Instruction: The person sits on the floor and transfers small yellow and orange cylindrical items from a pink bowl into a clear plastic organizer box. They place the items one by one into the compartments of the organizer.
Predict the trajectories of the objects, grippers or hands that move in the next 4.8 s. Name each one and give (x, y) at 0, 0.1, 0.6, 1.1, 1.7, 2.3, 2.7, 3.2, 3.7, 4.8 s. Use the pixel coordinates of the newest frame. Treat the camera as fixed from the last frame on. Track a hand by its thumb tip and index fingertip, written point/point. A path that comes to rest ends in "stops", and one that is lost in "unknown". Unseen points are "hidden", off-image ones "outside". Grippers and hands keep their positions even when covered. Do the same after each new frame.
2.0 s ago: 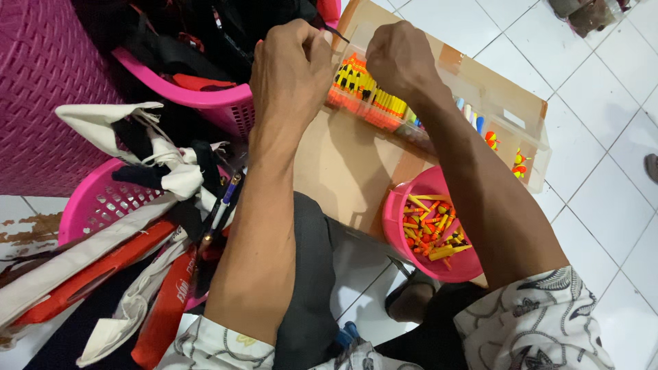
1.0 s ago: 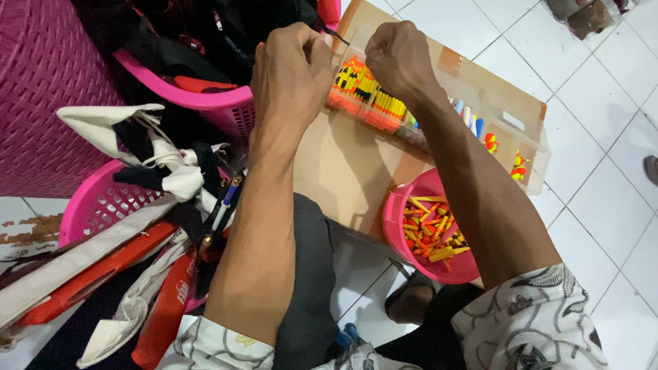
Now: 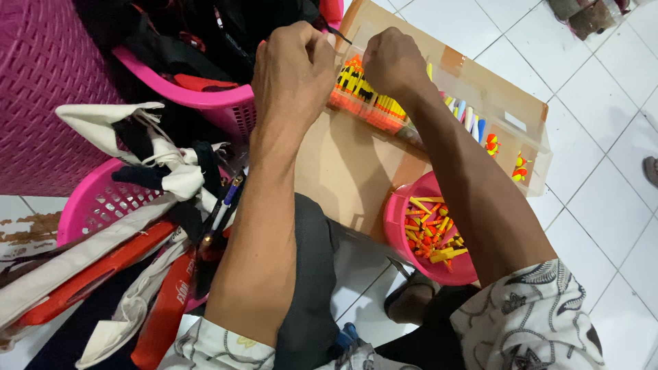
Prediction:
yellow and orange stick float: hidden hidden (358, 64) (358, 68) (346, 71) (354, 72) (356, 70) (354, 71) (363, 69) (383, 94)
right hand: (384, 61)/(373, 72) (380, 62)/(366, 72) (384, 76)/(356, 66) (384, 74)/(352, 69) (379, 80)/(349, 82) (378, 75)/(351, 68) (380, 73)/(350, 68) (376, 65)/(357, 74) (399, 53)/(382, 62) (384, 73)/(371, 85)

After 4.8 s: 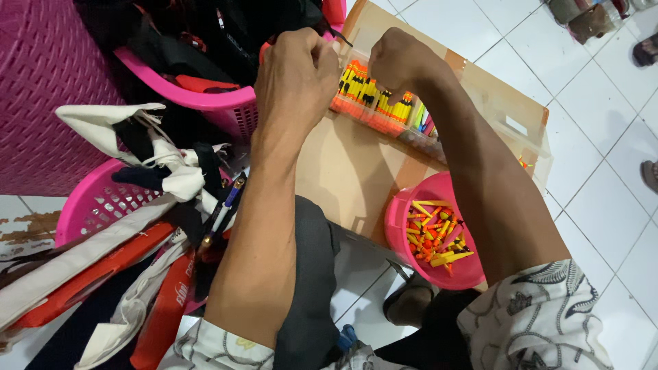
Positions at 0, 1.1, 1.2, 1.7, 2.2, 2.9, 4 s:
yellow and orange stick float: hidden hidden hidden hidden hidden (492, 174) (373, 75)
left hand: (326, 45)/(323, 70) (336, 57)/(329, 81) (348, 63)/(339, 86) (447, 173)/(442, 169) (442, 172)/(432, 179) (493, 190)/(492, 194) (324, 67)/(324, 83)
right hand: (387, 77)/(373, 88) (431, 198)/(445, 212) (435, 219)/(444, 234) (437, 221)/(430, 215) (446, 223)/(437, 215) (476, 193)/(481, 184) (389, 56)/(380, 57)

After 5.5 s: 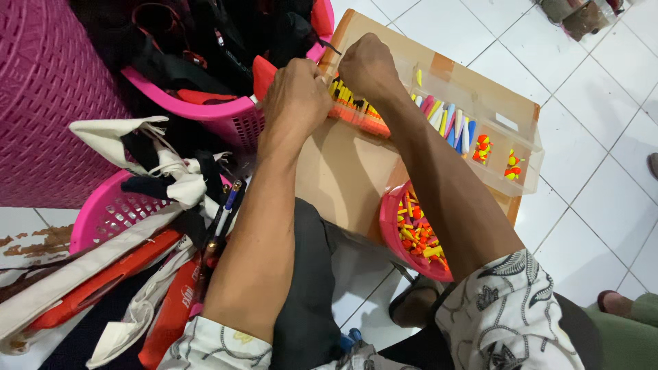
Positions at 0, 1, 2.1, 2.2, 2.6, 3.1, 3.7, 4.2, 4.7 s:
yellow and orange stick float: hidden hidden hidden (434, 200) (455, 173) (402, 83) (350, 81) (339, 87) (337, 90)
left hand: (317, 83)/(318, 97) (315, 86)/(322, 90) (352, 81)/(343, 97) (383, 94)/(391, 99) (451, 173)/(460, 173) (381, 76)/(392, 87) (320, 103)/(330, 106) (316, 102)/(330, 109) (318, 100)/(331, 101)
right hand: (362, 74)/(357, 76) (375, 69)/(379, 63) (423, 202)/(426, 211) (438, 206)/(445, 219) (457, 176)/(460, 163) (427, 55)/(434, 59) (365, 62)/(361, 69) (352, 72)/(354, 76) (355, 71)/(354, 73)

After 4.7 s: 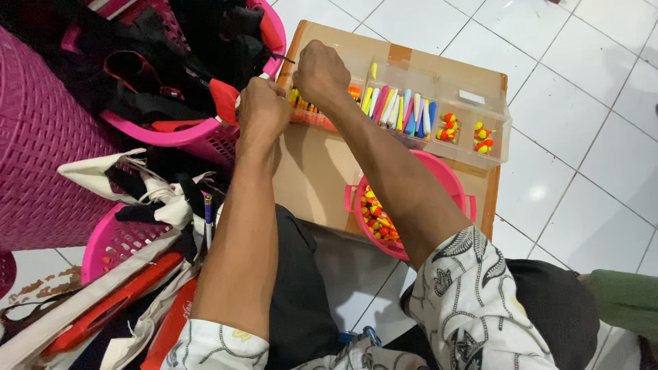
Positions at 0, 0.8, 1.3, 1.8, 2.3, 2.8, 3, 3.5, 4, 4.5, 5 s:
yellow and orange stick float: hidden hidden hidden hidden hidden hidden hidden hidden hidden (384, 207) (366, 111)
left hand: (275, 108)/(288, 107) (277, 103)/(288, 101) (285, 99)/(292, 95) (281, 98)/(290, 96) (279, 113)/(285, 112) (280, 112)/(288, 111) (280, 114)/(289, 110) (279, 116)/(288, 111) (279, 114)/(288, 111) (273, 115)/(285, 112) (279, 102)/(282, 98)
right hand: (308, 75)/(306, 77) (311, 82)/(308, 78) (388, 183)/(384, 183) (399, 219)/(386, 205) (394, 202)/(392, 186) (392, 208)/(393, 201) (386, 209)/(383, 191) (375, 213)/(373, 209) (392, 207)/(383, 203) (398, 210)/(397, 210) (376, 134)/(354, 112)

